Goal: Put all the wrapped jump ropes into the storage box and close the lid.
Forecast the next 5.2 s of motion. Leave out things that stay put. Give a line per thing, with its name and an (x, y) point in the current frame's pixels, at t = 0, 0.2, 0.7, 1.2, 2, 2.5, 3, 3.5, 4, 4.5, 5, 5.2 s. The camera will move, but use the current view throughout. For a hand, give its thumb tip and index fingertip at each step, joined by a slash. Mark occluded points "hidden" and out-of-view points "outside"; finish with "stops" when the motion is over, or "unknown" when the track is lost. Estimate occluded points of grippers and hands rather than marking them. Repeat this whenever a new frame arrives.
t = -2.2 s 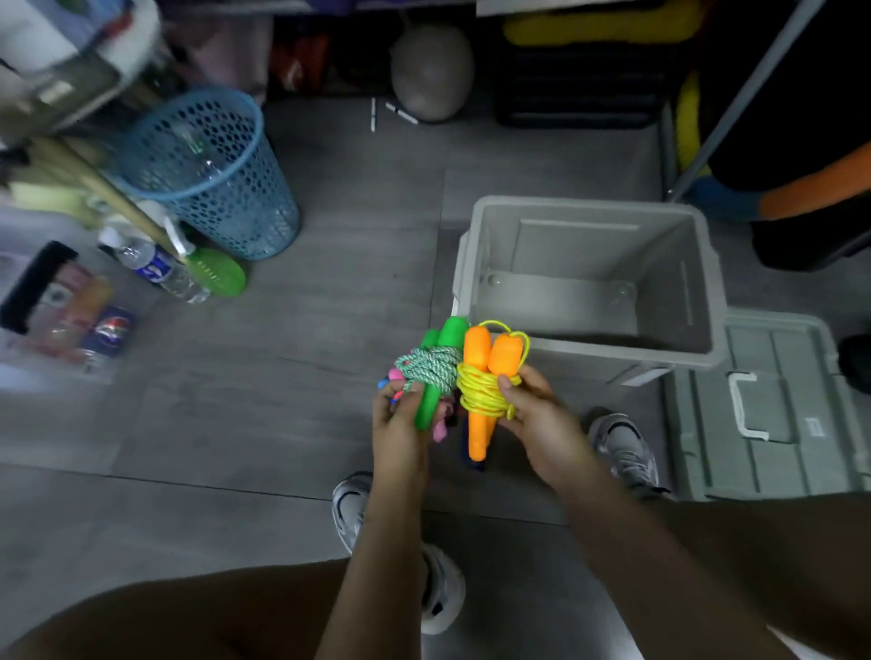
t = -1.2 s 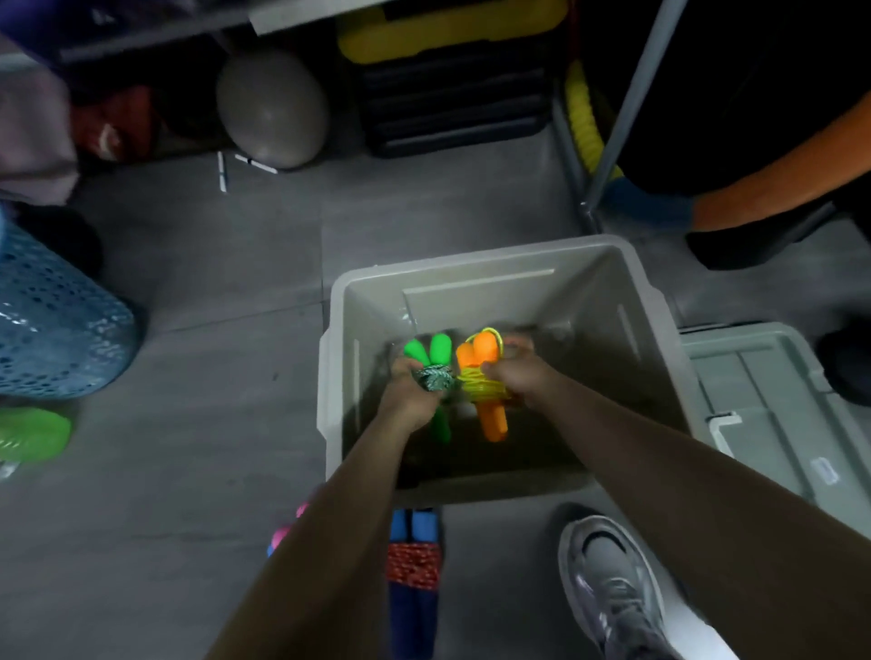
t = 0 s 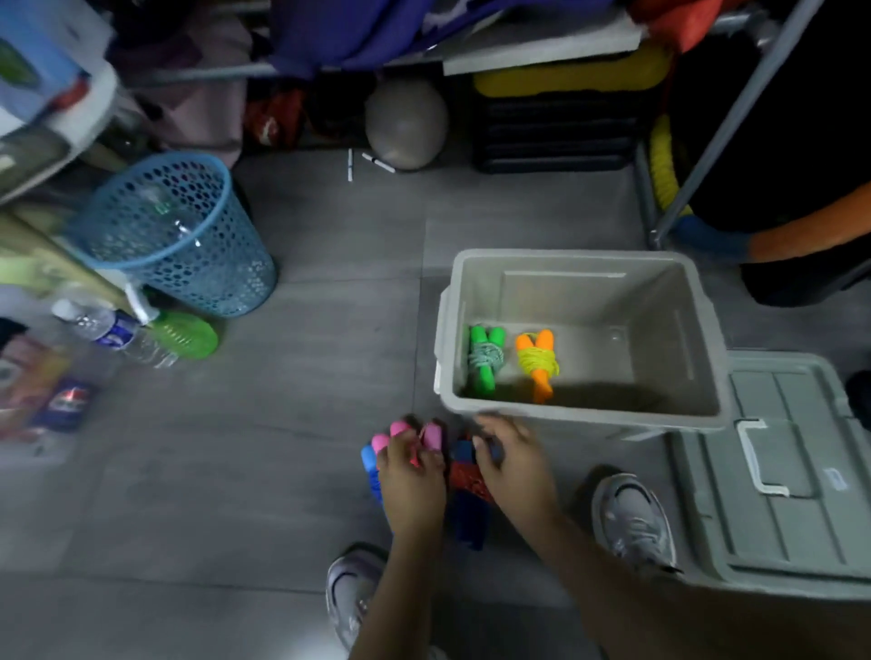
blue jump rope with blue cord: (372, 469) (372, 469) (375, 474) (363, 467) (553, 325) (569, 351) (576, 365) (578, 358) stops
pink jump rope with pink cord: (397, 449) (397, 449) (399, 462) (386, 449) (628, 327) (611, 353) (611, 365) stops
pink jump rope with red-white striped cord: (431, 442) (431, 442) (431, 442) (431, 442) (431, 442) (431, 442) (431, 442) (431, 442) (425, 456) (418, 470) (451, 467) (490, 454)
dark blue jump rope with red cord: (467, 480) (467, 480) (467, 480) (467, 480) (467, 480) (467, 480) (467, 480) (467, 480) (476, 476) (467, 483) (513, 470) (559, 460)
left hand: (428, 431)/(423, 431) (412, 476)/(399, 471) (403, 462)/(392, 470) (388, 453)/(385, 458) (566, 328)/(550, 313) (587, 354)/(569, 348) (571, 355)/(573, 332) (455, 477)/(446, 451) (436, 468)/(414, 449) (428, 486)/(401, 458) (468, 475)/(423, 431) (502, 471)/(452, 417)
right hand: (478, 436)/(475, 422) (459, 475)/(462, 459) (410, 462)/(411, 456) (383, 450)/(387, 455) (648, 322)/(616, 310) (603, 339)/(605, 368) (604, 358)/(598, 343) (503, 488)/(503, 464) (464, 483)/(493, 458) (450, 493)/(480, 467) (516, 500)/(537, 455) (569, 502)/(596, 445)

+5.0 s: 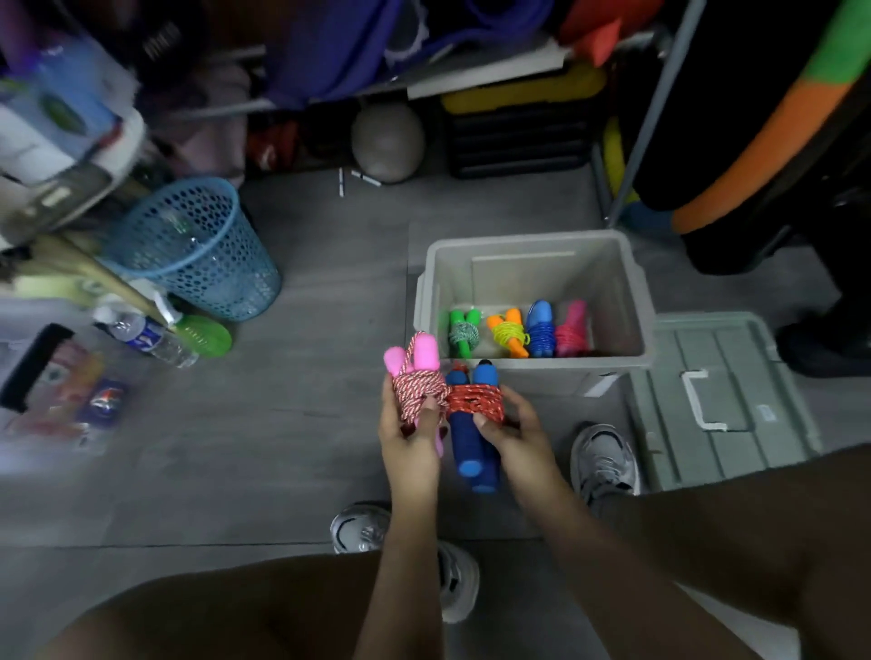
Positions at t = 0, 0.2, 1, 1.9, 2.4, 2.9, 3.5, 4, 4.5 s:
pink jump rope with red-white striped cord: (419, 392) (443, 372) (482, 315) (487, 337) (487, 337) (487, 337) (487, 337) (487, 337) hidden
dark blue jump rope with red cord: (475, 403) (505, 385) (521, 314) (525, 321) (525, 321) (525, 321) (525, 321) (525, 321) hidden
gray-green box lid with white handle: (721, 401) (721, 401) (721, 401) (721, 401) (721, 401) (715, 401) (753, 410) (768, 333) (592, 302)
left hand: (433, 397)/(397, 368) (452, 383)/(414, 347) (487, 319)/(473, 313) (616, 309)/(611, 290) (706, 419)/(681, 401) (681, 438)/(638, 404) (733, 436)/(683, 381) (733, 366)/(680, 294) (569, 345)/(514, 294)
right hand: (474, 420)/(491, 387) (507, 408)/(528, 366) (518, 320)/(534, 302) (648, 307)/(649, 279) (769, 437)/(793, 434) (784, 459)/(832, 465) (824, 488)/outside (839, 441)/outside (666, 367)/(731, 361)

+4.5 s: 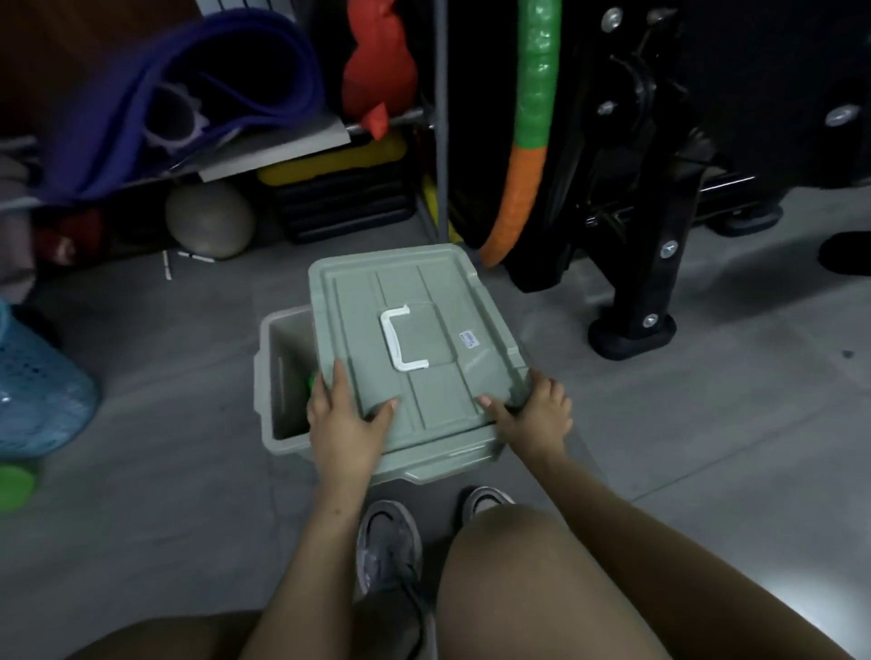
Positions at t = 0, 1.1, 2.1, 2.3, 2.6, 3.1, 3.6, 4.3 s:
gray-green box lid with white handle: (415, 347) (378, 350) (365, 353) (365, 354) (367, 356) (366, 355) (366, 355) (374, 349)
left hand: (393, 397)/(333, 360) (394, 402)/(395, 403) (404, 367)/(370, 356) (421, 353)/(409, 320) (424, 351)/(415, 323) (424, 351)/(415, 323) (424, 351)/(415, 322) (292, 360)/(283, 337)
right hand: (481, 393)/(533, 372) (433, 367)/(446, 341) (415, 364)/(426, 328) (426, 359)/(438, 322) (466, 328)/(478, 331) (463, 329)/(488, 325) (466, 328)/(476, 326) (339, 369)/(345, 351)

